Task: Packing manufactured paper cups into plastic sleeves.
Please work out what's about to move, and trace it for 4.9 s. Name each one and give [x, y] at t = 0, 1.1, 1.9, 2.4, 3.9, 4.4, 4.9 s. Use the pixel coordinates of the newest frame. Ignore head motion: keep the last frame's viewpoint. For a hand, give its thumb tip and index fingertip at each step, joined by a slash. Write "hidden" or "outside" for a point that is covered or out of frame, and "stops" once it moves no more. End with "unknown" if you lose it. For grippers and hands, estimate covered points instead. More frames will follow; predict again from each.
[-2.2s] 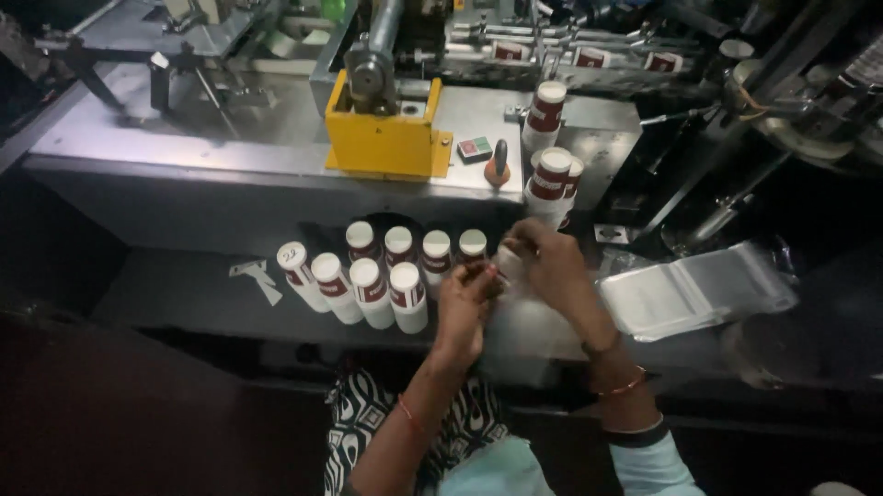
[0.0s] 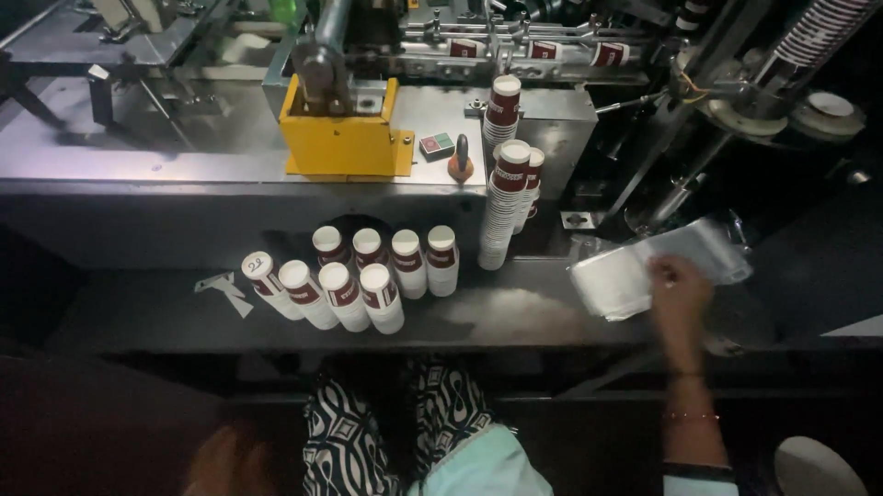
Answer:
short stack of paper cups: [382, 298] [382, 298] [382, 298] [403, 403] hidden hidden hidden
clear plastic sleeve: [654, 269] [430, 435] [401, 322] [407, 401] hidden hidden hidden
clear plastic sleeve: hidden hidden hidden hidden [653, 265] [434, 428] [433, 437]
left hand: [282, 475]/[265, 449] [424, 438]/[421, 415] [362, 304]/[363, 303] [406, 361]/[406, 354] [237, 437]/[219, 425] [440, 447]/[435, 434] [425, 444]/[410, 427]
right hand: [644, 269]/[647, 265] [442, 433]/[442, 416] [383, 276]/[384, 266] [428, 381]/[426, 369] [634, 268]/[641, 267] [457, 428]/[452, 419] [450, 432]/[449, 384]

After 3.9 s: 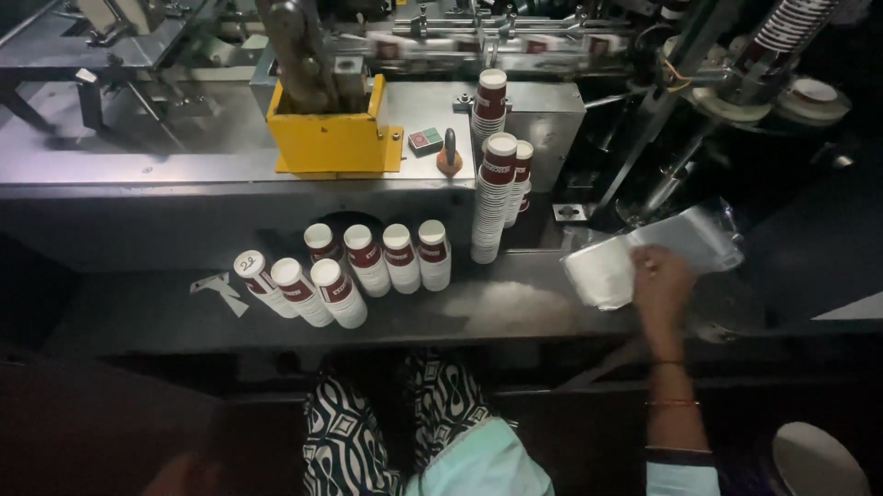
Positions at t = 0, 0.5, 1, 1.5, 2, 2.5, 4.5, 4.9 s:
clear plastic sleeve: [646, 256] [430, 425] [430, 433] [436, 439] [445, 449] [401, 315] hidden hidden
clear plastic sleeve: hidden hidden hidden hidden hidden hidden [644, 256] [455, 387]
left hand: [236, 440]/[217, 428] [438, 443]/[433, 431] [423, 441]/[408, 425] [425, 443]/[422, 421] [431, 440]/[435, 435] [416, 296]/[414, 279] unknown
right hand: [627, 260]/[634, 259] [453, 424]/[448, 415] [446, 428]/[444, 380] [443, 431]/[428, 399] [458, 436]/[465, 440] [431, 255]/[432, 248] [639, 256]/[644, 255] [475, 402]/[471, 395]

